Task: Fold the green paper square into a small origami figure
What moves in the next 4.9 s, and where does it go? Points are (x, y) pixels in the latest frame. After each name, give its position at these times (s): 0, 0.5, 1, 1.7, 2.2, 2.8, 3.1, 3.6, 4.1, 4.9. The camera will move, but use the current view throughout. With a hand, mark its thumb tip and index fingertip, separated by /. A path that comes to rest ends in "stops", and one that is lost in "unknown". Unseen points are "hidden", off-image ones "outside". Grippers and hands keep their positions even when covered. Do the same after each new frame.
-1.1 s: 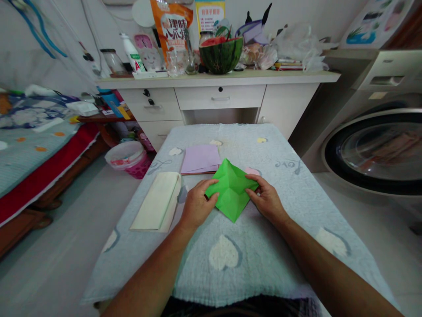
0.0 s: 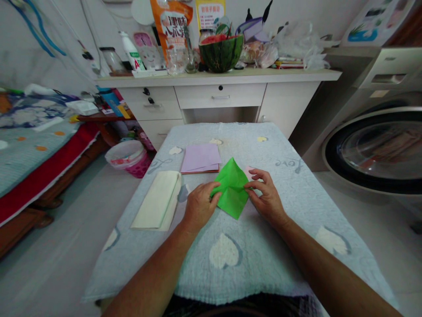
left hand: (218, 193)/(220, 186) (220, 194)/(223, 184) (218, 193)/(223, 185) (220, 197)/(223, 195) (219, 195)/(226, 188) (223, 198)/(232, 192) (223, 197)/(230, 192) (223, 195)/(226, 195) (229, 197)/(234, 194) (232, 199)/(236, 198)
right hand: (248, 189)/(245, 188) (247, 193)/(241, 189) (248, 195)/(241, 192) (247, 194)/(240, 192) (247, 194)/(240, 192) (245, 194)/(238, 192) (244, 195)/(237, 193) (245, 195)/(237, 193) stops

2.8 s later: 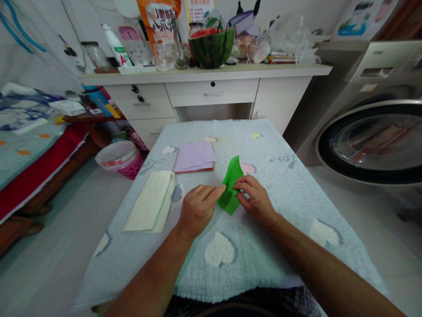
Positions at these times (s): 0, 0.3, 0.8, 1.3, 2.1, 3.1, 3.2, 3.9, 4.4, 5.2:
green origami paper: (230, 186) (229, 185) (229, 185) (230, 185) (228, 184) (223, 190) (224, 191) (223, 188) (222, 198) (222, 200)
left hand: (217, 196)/(226, 190) (217, 195)/(224, 190) (217, 193)/(220, 192) (223, 195)/(228, 191) (226, 197)/(230, 196) (212, 184)/(210, 182) (211, 183)/(209, 182) (214, 183)/(211, 184) (212, 186)/(211, 186) (213, 189)/(215, 189)
right hand: (239, 191)/(232, 190) (239, 192)/(231, 190) (240, 192)/(231, 191) (236, 192)/(230, 191) (236, 193)/(229, 192) (241, 194)/(233, 175) (237, 197)/(231, 175) (233, 199)/(228, 184) (243, 197)/(230, 183) (238, 202)/(228, 199)

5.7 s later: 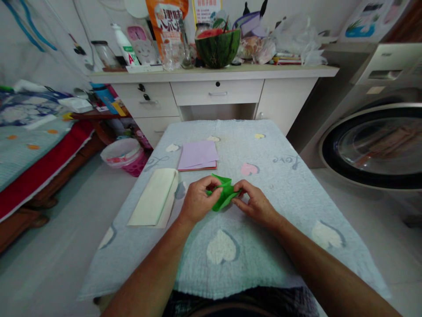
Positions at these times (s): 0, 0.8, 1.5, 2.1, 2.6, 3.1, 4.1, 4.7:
green origami paper: (225, 193) (227, 193) (231, 186) (235, 182) (235, 187) (235, 190) stops
left hand: (219, 189)/(220, 189) (221, 189)/(222, 189) (223, 186)/(213, 168) (232, 193)/(231, 189) (230, 190)/(226, 192) (227, 188)/(225, 190) (222, 194)/(225, 190) (230, 202)/(231, 199)
right hand: (234, 200)/(235, 192) (232, 199)/(231, 190) (236, 190)/(240, 189) (237, 190)/(238, 183) (236, 191)/(235, 186) (235, 191)/(234, 189) (240, 188)/(240, 189) (233, 199)/(238, 191)

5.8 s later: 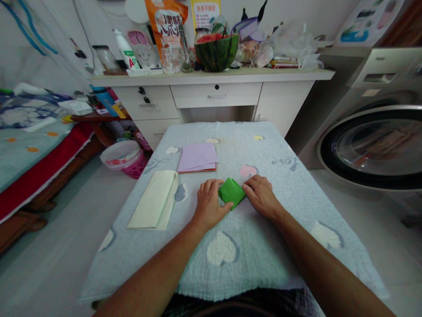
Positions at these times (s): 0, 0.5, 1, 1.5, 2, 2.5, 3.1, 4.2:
green origami paper: (231, 192) (232, 193) (230, 187) (229, 188) (227, 185) stops
left hand: (229, 203)/(224, 185) (231, 206)/(225, 190) (229, 193)/(224, 186) (233, 196)/(229, 190) (230, 192)/(225, 185) (229, 194)/(223, 182) (230, 196)/(225, 183) (224, 193)/(220, 181)
right hand: (244, 185)/(243, 190) (242, 195)/(244, 192) (234, 195)/(237, 193) (239, 189)/(240, 196) stops

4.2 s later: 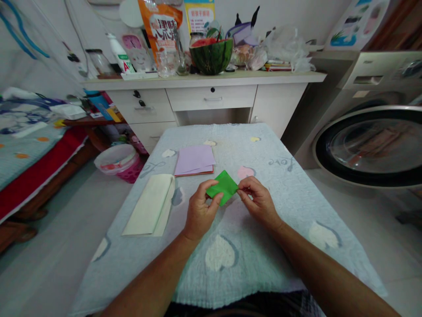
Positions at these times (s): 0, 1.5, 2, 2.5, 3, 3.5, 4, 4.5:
green origami paper: (224, 188) (222, 189) (222, 190) (222, 190) (221, 194) stops
left hand: (222, 195)/(218, 183) (221, 194)/(220, 190) (223, 198)/(225, 191) (222, 199)/(225, 194) (224, 201)/(226, 197) (224, 200)/(224, 197) (223, 200)/(224, 197) (226, 200)/(221, 190)
right hand: (239, 191)/(239, 193) (238, 189)/(239, 189) (237, 192)/(234, 190) (237, 194)/(231, 188) (236, 197)/(227, 188) (235, 197)/(227, 189) (235, 197)/(227, 193) (237, 197)/(230, 194)

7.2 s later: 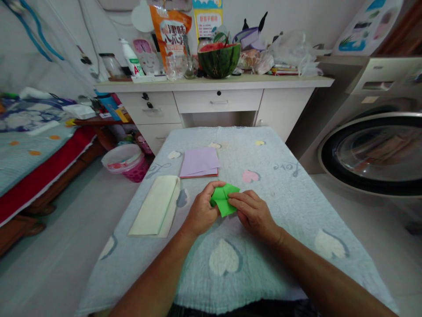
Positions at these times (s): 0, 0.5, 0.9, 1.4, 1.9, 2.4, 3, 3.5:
right hand: (239, 208)/(227, 202) (241, 204)/(240, 199) (243, 204)/(236, 198) (243, 202)/(241, 201) (242, 201)/(242, 200) (240, 202)/(235, 198) (241, 207)/(234, 205) (239, 207)/(231, 200)

